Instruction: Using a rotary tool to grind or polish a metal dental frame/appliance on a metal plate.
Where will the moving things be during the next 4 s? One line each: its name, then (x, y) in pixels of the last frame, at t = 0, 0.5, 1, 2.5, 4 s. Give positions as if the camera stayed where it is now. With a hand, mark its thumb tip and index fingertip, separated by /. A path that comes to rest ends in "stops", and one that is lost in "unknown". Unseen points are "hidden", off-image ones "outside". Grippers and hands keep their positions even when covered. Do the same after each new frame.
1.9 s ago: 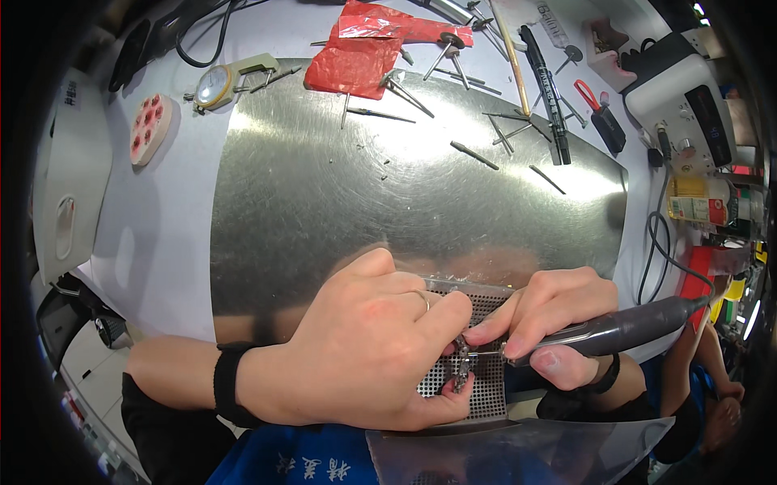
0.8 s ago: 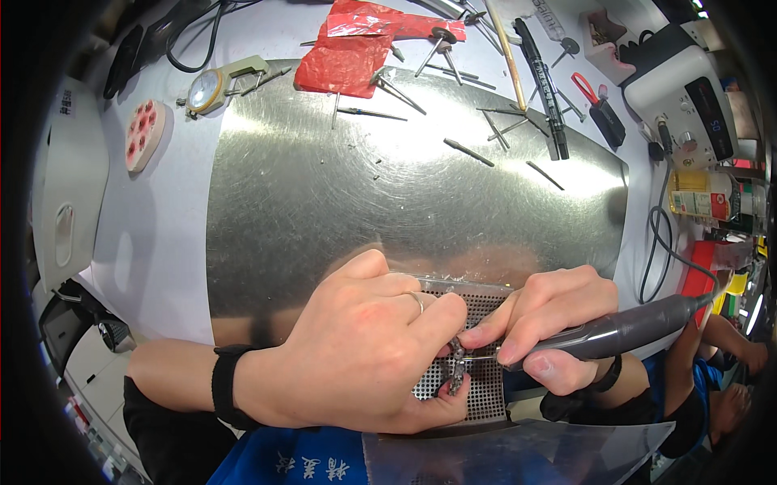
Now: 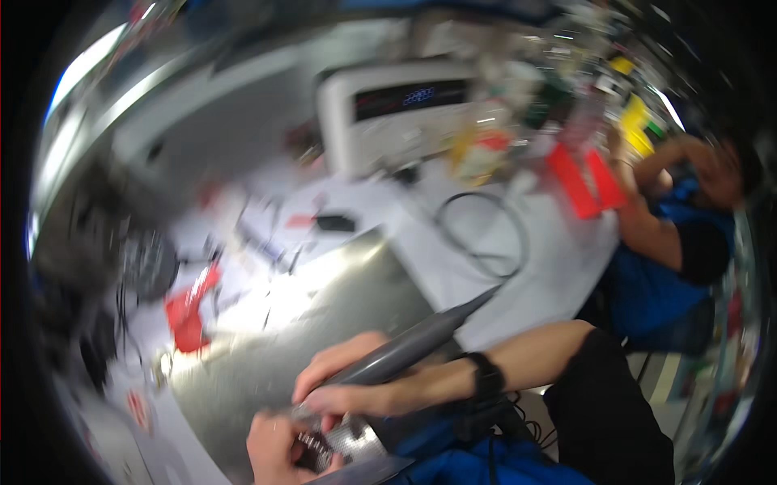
gray rotary handpiece: (395, 358) (367, 345) (373, 352) (366, 337) (362, 334)
left hand: (328, 450)/(308, 429) (293, 435)/(288, 417) (288, 429)/(299, 414) (306, 431)/(287, 407) (258, 408)/(244, 387)
right hand: (317, 400)/(305, 403) (298, 391)/(286, 393) (307, 404)/(299, 406) (301, 388)/(299, 389) (303, 393)/(302, 389)

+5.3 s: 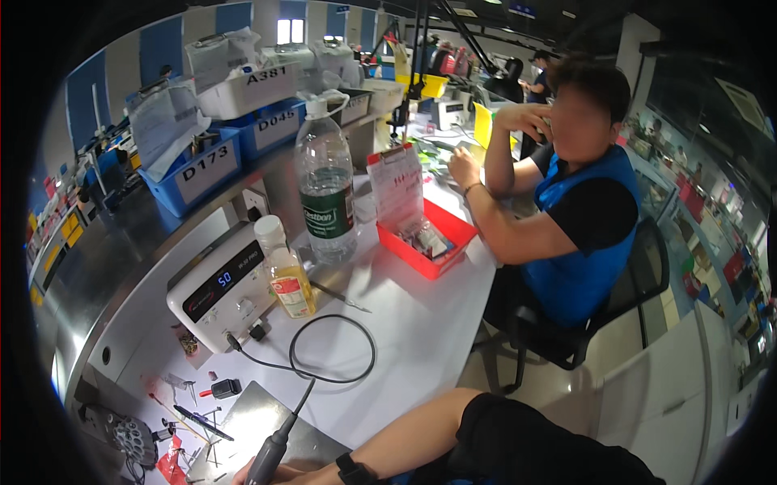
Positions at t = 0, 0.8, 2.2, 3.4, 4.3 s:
gray rotary handpiece: (268, 457) (258, 442) outside stops
right hand: outside (225, 477)/(234, 480) outside stops

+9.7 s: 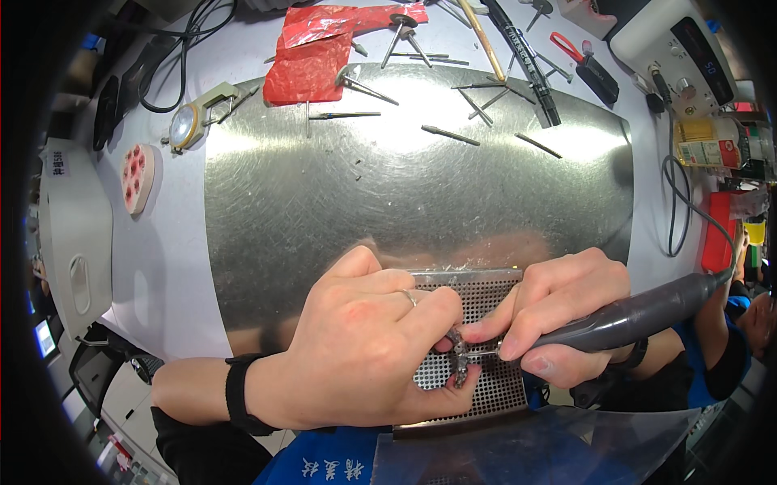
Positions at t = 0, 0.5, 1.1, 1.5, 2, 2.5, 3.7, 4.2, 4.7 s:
left hand: (459, 364)/(445, 342) (457, 365)/(445, 342) (457, 364)/(443, 344) (466, 360)/(438, 340) (476, 373)/(442, 336) (476, 373)/(442, 339) (460, 355)/(437, 335) (449, 356)/(440, 336) (449, 358)/(438, 338)
right hand: (517, 361)/(506, 347) (525, 361)/(506, 348) (523, 364)/(508, 349) (523, 368)/(508, 350) (533, 363)/(514, 343) (531, 362)/(511, 343) (529, 359)/(512, 343) (517, 361)/(505, 344) (514, 358)/(504, 345)

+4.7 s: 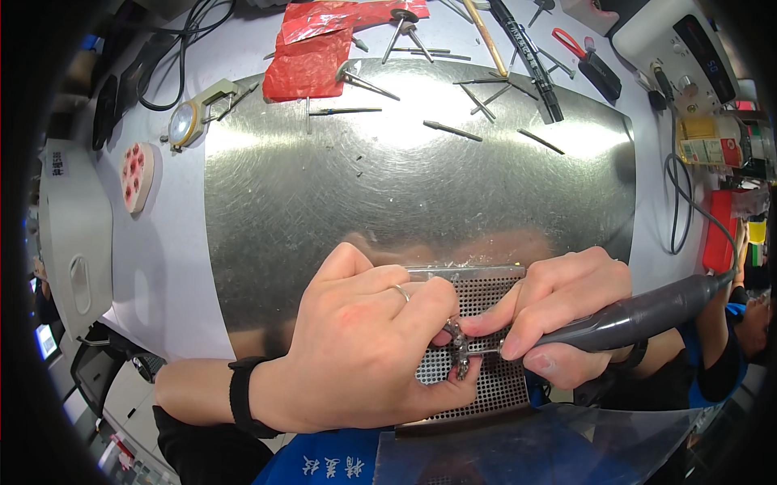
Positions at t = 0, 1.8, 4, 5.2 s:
right hand: (516, 355)/(505, 343) (514, 361)/(505, 354) (529, 365)/(507, 347) (526, 361)/(505, 345)

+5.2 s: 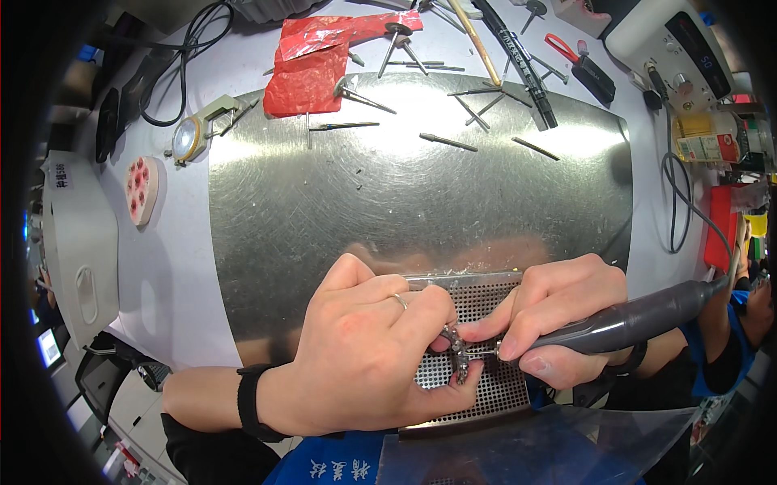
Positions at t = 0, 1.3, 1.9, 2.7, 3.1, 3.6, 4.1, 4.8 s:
gray rotary handpiece: (614, 329) (613, 327) (619, 317) (617, 324) (621, 324) (620, 312) (628, 313) (521, 299)
left hand: (460, 359)/(443, 340) (460, 362)/(441, 340) (469, 366)/(448, 341) (467, 368)/(445, 341) (477, 366)/(446, 335) (472, 359)/(446, 325) (477, 366)/(442, 331) (403, 322)/(405, 256)
right hand: (525, 362)/(505, 348) (527, 367)/(508, 356) (539, 356)/(513, 343) (527, 369)/(511, 355) (534, 366)/(517, 350) (538, 348)/(516, 335) (548, 357)/(522, 332) (464, 330)/(444, 263)

